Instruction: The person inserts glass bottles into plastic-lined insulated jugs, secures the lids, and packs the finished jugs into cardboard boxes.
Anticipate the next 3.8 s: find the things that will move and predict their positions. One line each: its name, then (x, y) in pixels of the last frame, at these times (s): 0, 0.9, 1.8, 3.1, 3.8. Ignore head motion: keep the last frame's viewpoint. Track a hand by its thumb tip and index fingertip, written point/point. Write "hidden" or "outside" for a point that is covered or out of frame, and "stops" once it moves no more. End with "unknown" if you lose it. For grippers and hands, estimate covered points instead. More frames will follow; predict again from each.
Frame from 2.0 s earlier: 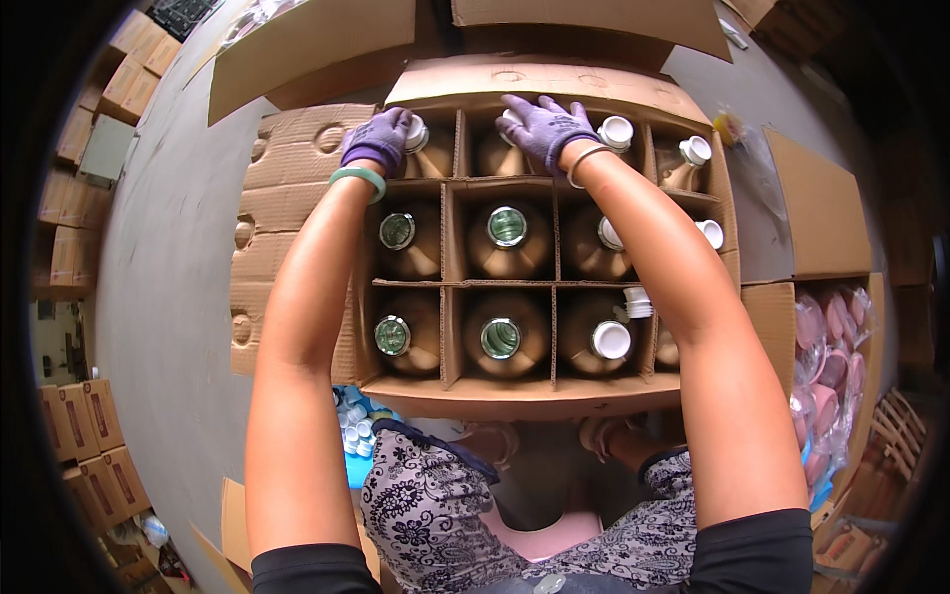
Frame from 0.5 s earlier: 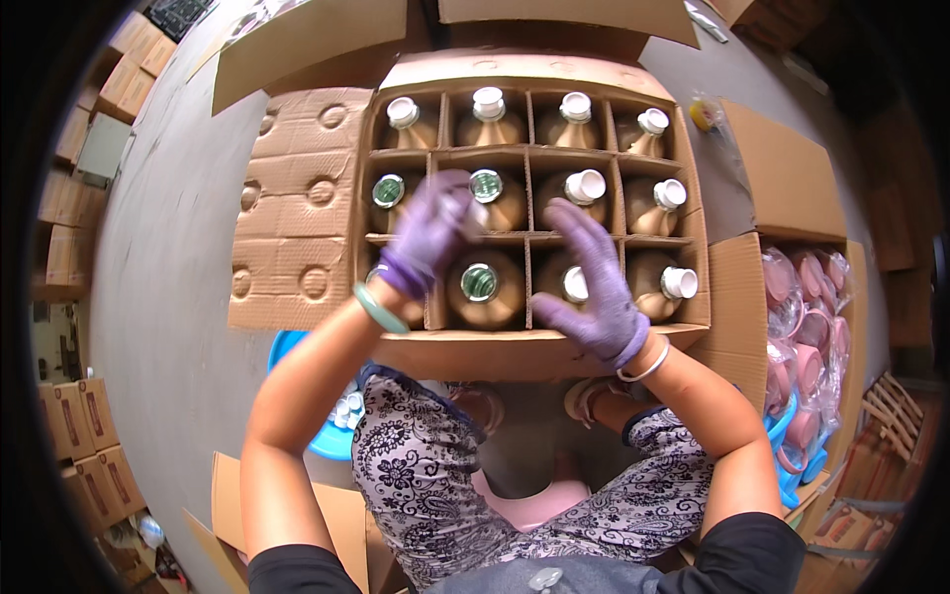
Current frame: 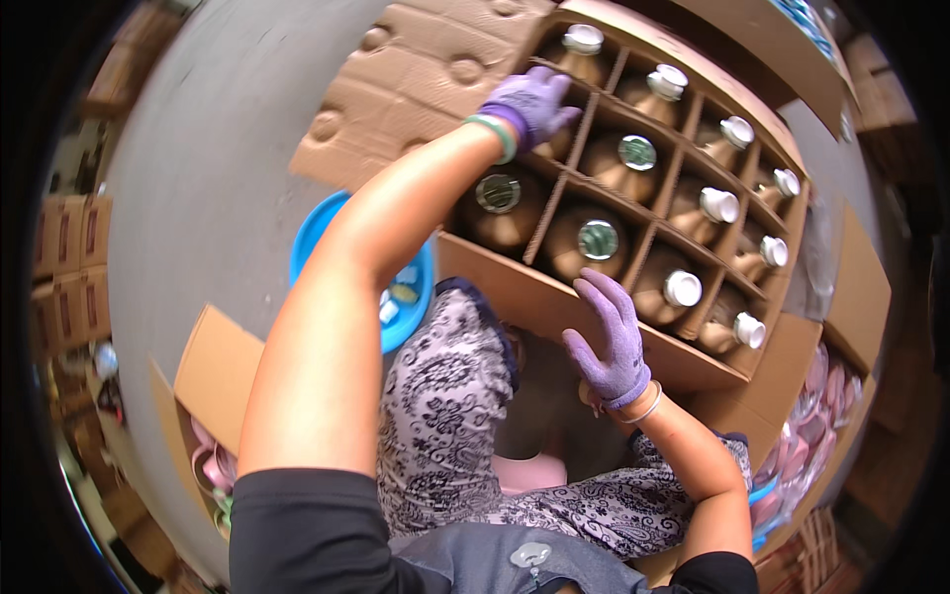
white bottle stopper: (566, 130) (459, 58) stops
white bottle stopper: hidden hidden (431, 157) (411, 155) (411, 155)
white bottle stopper: hidden hidden (461, 256) (579, 96) (579, 96)
left hand: (582, 111)/(571, 80) (402, 282)/(393, 267) (444, 188)/(432, 115) (534, 173)/(546, 153) (549, 154)/(540, 120)
right hand: (569, 335)/(582, 283) (421, 302)/(409, 297) (446, 263)/(458, 226) (585, 578)/(625, 561) outside

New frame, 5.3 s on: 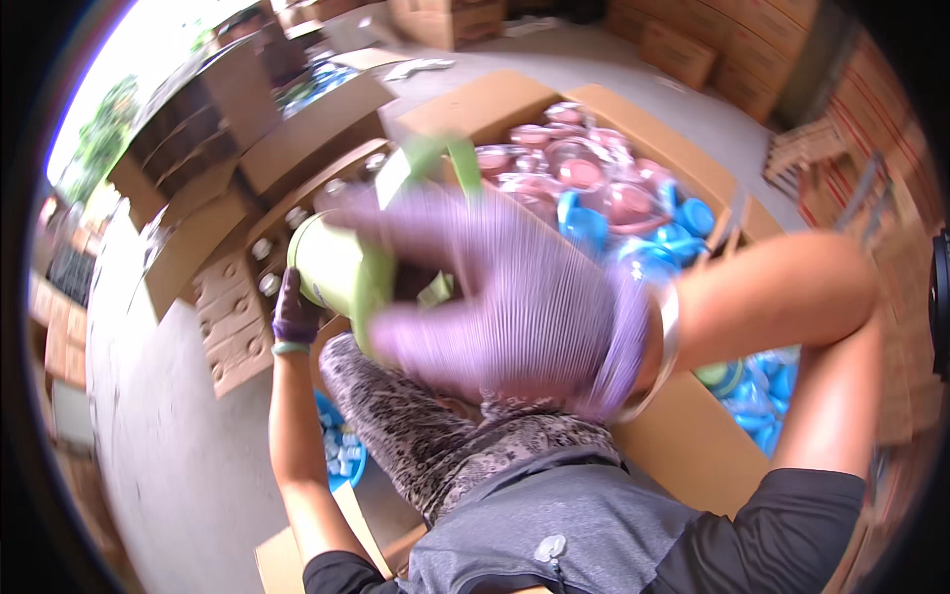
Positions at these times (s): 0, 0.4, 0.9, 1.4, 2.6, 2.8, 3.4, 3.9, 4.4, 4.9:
green plastic jug body: (371, 260) (394, 316) (372, 321) (370, 320) (370, 320) (370, 320) (370, 320) (370, 320) (408, 307) (406, 319)
green round screw-on lid: hidden (340, 243) (317, 250) (315, 254) (331, 287) (331, 287) (331, 287) (331, 287) (339, 286) (328, 224)
silvered glass bottle: (435, 229) (435, 229) (435, 229) hidden (451, 238) (438, 239) (284, 146) (357, 200) (386, 235) (372, 260)
left hand: (298, 270)/(315, 252) (327, 285)/(325, 241) (298, 279)/(274, 228) (258, 285)/(243, 254) (301, 298)/(288, 291) (325, 290)/(314, 281) (243, 174)/(299, 145) (310, 227)/(335, 192) (331, 302)/(337, 331) (288, 236)/(276, 234)
right hand: (394, 346)/(339, 219) (367, 383)/(368, 346) (334, 237)/(306, 212) (362, 193)/(336, 188) (439, 240)/(426, 211) (438, 238)/(435, 213) (355, 188)/(280, 205) (346, 189)/(303, 165) (369, 237)/(343, 246) (315, 168)/(318, 179)

